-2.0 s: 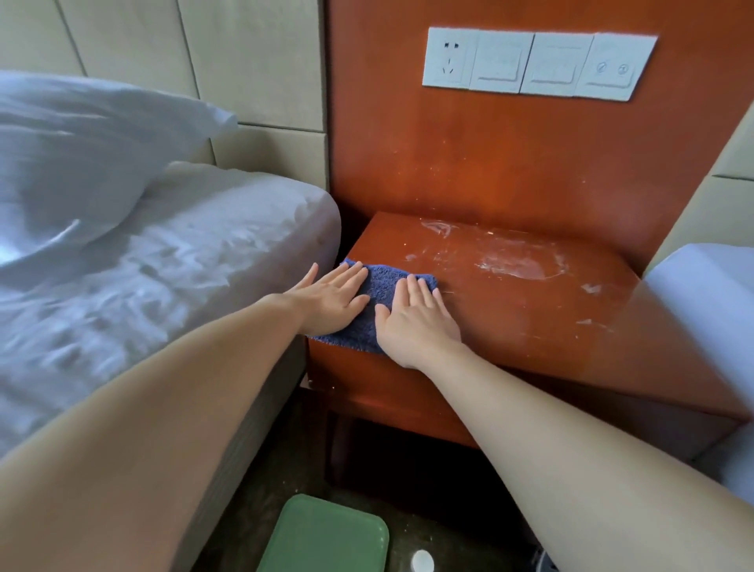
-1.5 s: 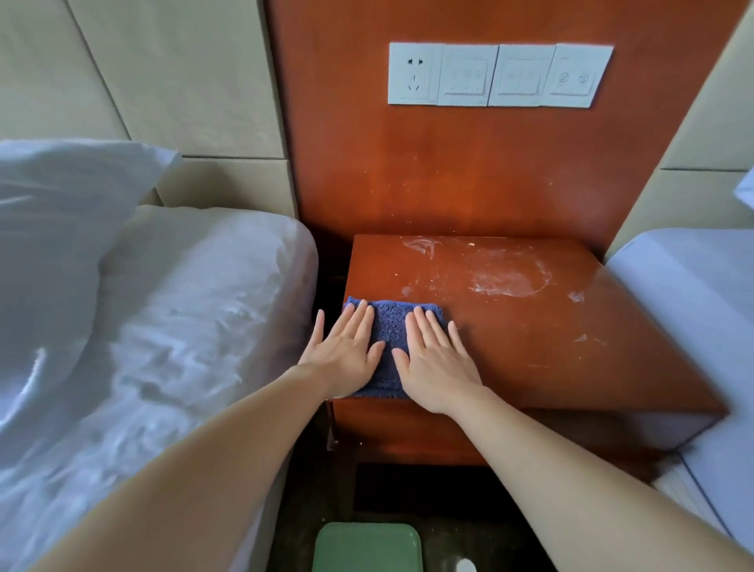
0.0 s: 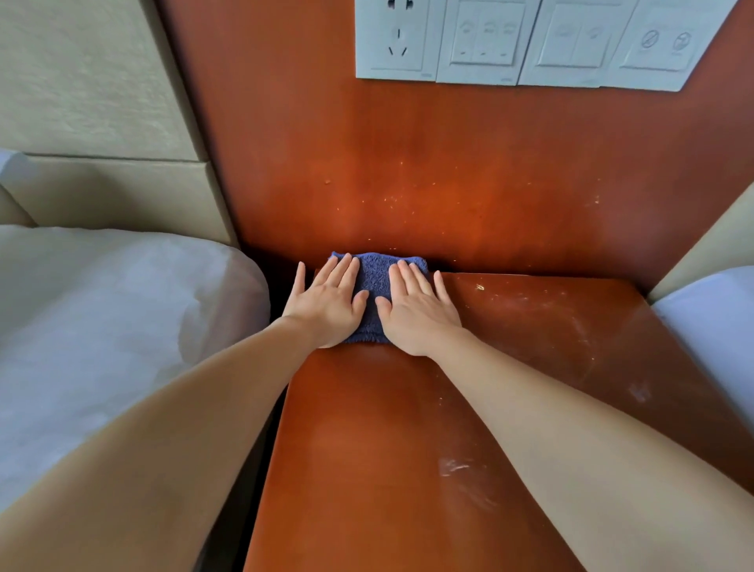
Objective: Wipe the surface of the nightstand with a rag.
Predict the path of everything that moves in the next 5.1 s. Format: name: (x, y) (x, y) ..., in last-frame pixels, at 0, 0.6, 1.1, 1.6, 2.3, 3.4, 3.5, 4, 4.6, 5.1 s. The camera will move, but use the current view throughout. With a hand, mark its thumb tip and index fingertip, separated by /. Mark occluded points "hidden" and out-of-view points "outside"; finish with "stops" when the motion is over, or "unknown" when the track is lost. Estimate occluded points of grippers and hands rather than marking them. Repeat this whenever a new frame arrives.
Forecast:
blue cleaning rag: (373, 296) (371, 300) (341, 385) (331, 547) (417, 562) (433, 303) (433, 295) (432, 290) (439, 336) (463, 469)
left hand: (362, 287)/(353, 255) (361, 296)/(353, 263) (326, 381)/(312, 334) (307, 549)/(290, 465) (407, 570)/(378, 476) (426, 301)/(410, 266) (426, 293)/(411, 261) (425, 284)/(412, 256) (431, 337)/(417, 299) (454, 480)/(431, 411)
right hand: (382, 294)/(395, 261) (381, 301)/(394, 270) (352, 387)/(364, 337) (343, 569)/(363, 474) outside/(457, 487) (441, 303)/(456, 273) (441, 295)/(456, 266) (442, 286)/(454, 261) (449, 339)/(463, 303) (481, 485)/(494, 418)

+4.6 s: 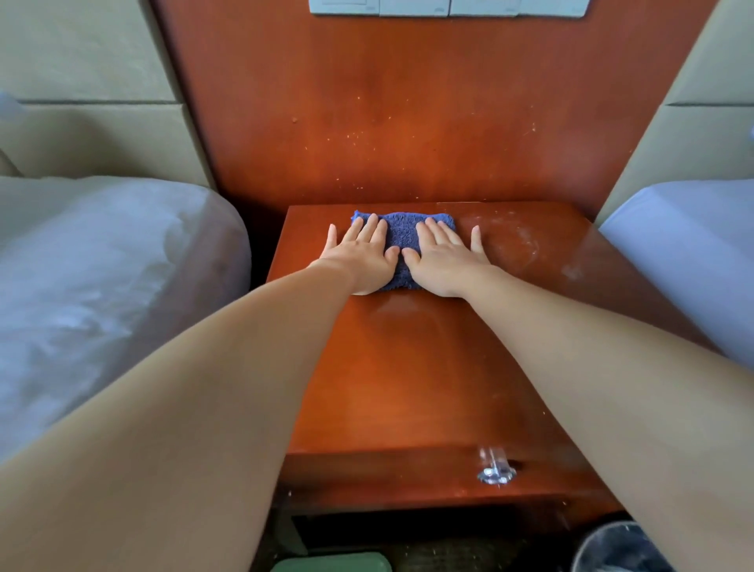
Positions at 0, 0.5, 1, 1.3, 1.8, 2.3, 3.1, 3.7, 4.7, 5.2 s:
blue cleaning rag: (402, 248) (420, 331) (455, 398) (501, 402) (512, 326) (482, 244) (465, 217) (475, 250) (508, 393) (594, 385)
left hand: (392, 244)/(381, 219) (410, 331)/(390, 289) (447, 392)/(418, 335) (499, 395)/(464, 336) (510, 324)/(481, 279) (479, 240)/(460, 213) (461, 203)/(443, 197) (470, 248)/(451, 222) (504, 391)/(473, 333) (596, 384)/(558, 327)
right hand: (409, 245)/(422, 220) (433, 334)/(446, 291) (476, 397)/(483, 339) (525, 401)/(528, 342) (530, 328)/(537, 287) (494, 242)/(502, 217) (478, 204)/(485, 190) (487, 249)/(496, 223) (532, 393)/(538, 337) (618, 386)/(623, 335)

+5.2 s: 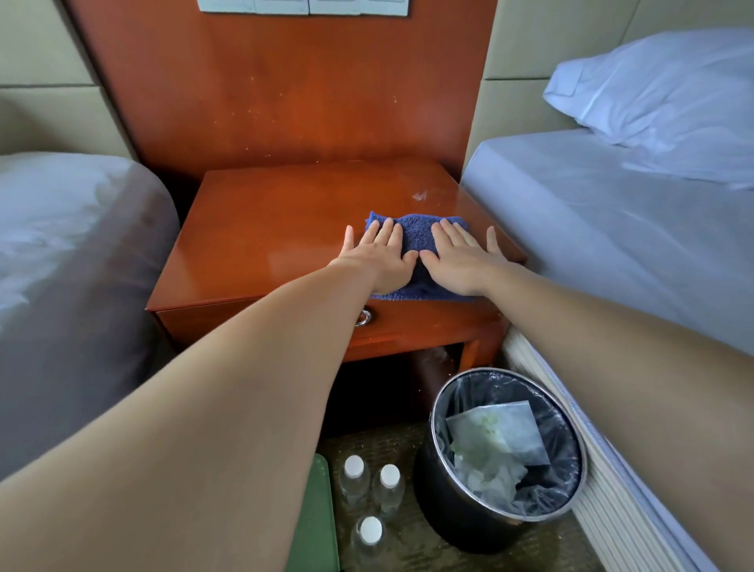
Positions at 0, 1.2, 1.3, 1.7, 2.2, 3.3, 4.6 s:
blue cleaning rag: (418, 255) (410, 168) (410, 167) (409, 167) (423, 182) (434, 266) (221, 252)
left hand: (411, 248)/(396, 222) (404, 162)/(395, 150) (404, 160)/(395, 150) (404, 160)/(396, 150) (419, 178)/(417, 164) (425, 258)/(424, 229) (206, 248)/(198, 222)
right hand: (426, 248)/(437, 223) (414, 162)/(423, 151) (413, 160)/(422, 151) (415, 160)/(423, 150) (429, 179)/(439, 165) (441, 262)/(454, 233) (225, 247)/(244, 220)

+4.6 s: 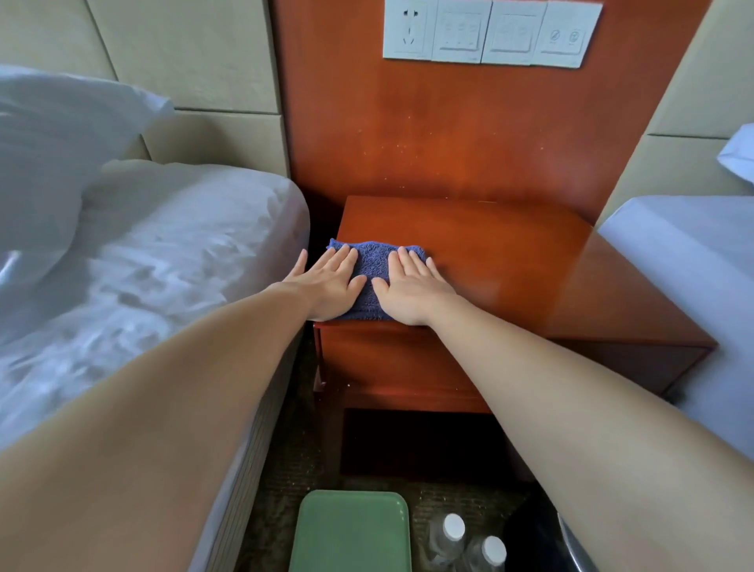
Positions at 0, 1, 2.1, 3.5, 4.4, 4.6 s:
blue cleaning rag: (370, 278) (389, 209) (516, 214) (487, 286) (498, 307) (607, 284)
left hand: (362, 273)/(352, 246) (383, 205)/(374, 190) (512, 206)/(504, 194) (383, 255)/(375, 230) stops
right hand: (379, 275)/(394, 250) (395, 203)/(404, 190) (526, 208)/(533, 198) (455, 268)/(463, 242) (476, 304)/(475, 276) (581, 263)/(607, 256)

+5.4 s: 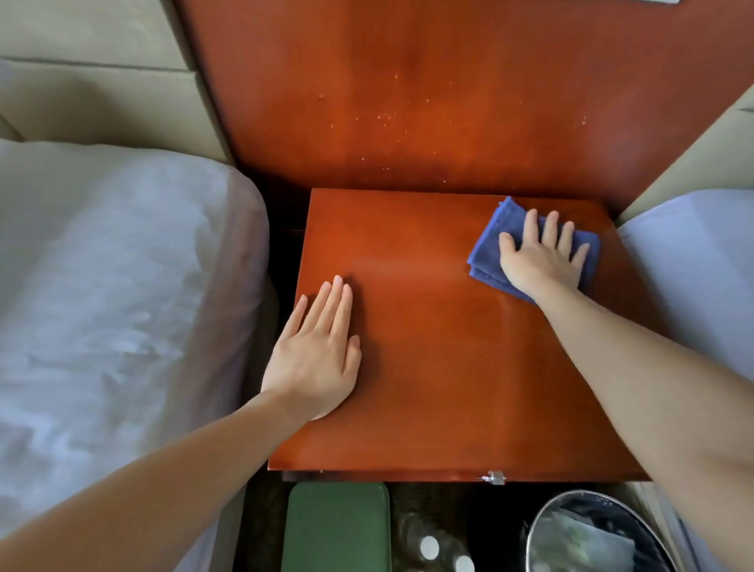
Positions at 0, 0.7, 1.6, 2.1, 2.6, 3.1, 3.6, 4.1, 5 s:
blue cleaning rag: (533, 251) (568, 238) (621, 297) (525, 440) (382, 468) (351, 518) (335, 508) (332, 508) (576, 508)
left hand: (356, 331)/(346, 280) (354, 331)/(345, 279) (353, 335)/(345, 282) (351, 335)/(349, 288) (309, 466)/(291, 416) (277, 498)/(280, 488) (286, 504)/(291, 477) (297, 525)/(308, 484) (552, 511)/(559, 485)
right hand: (507, 234)/(535, 214) (540, 218)/(572, 207) (601, 283)/(622, 258) (478, 431)/(502, 368) (336, 501)/(360, 412) (404, 499)/(420, 480) (377, 505)/(378, 477) (354, 540)/(343, 491) (591, 522)/(574, 487)

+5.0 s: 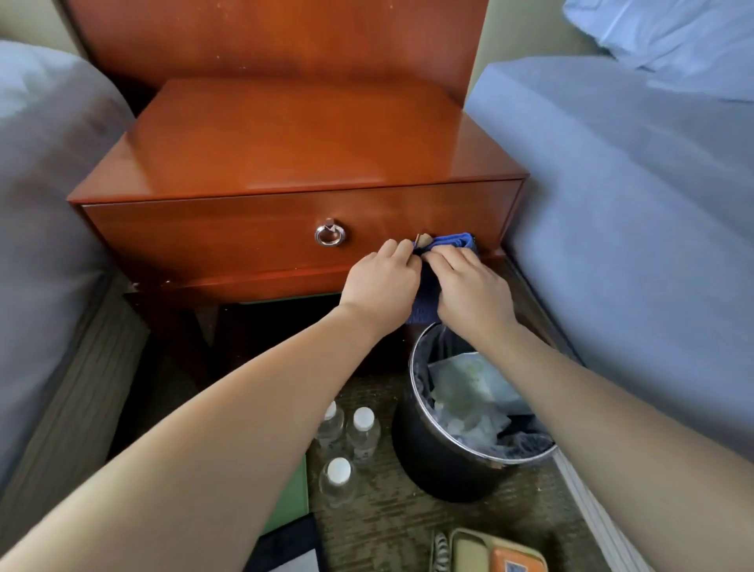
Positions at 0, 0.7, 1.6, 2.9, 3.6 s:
blue cleaning rag: (431, 277) (418, 276) (144, 277) (101, 166) (160, 140)
left hand: (403, 272)/(411, 258) (388, 267)/(396, 249) (129, 328)/(102, 267) (39, 112)/(57, 145) (45, 163)/(42, 149)
right hand: (451, 294)/(430, 265) (415, 297)/(408, 265) (161, 320)/(137, 264) (45, 131)/(73, 156) (267, 117)/(249, 96)

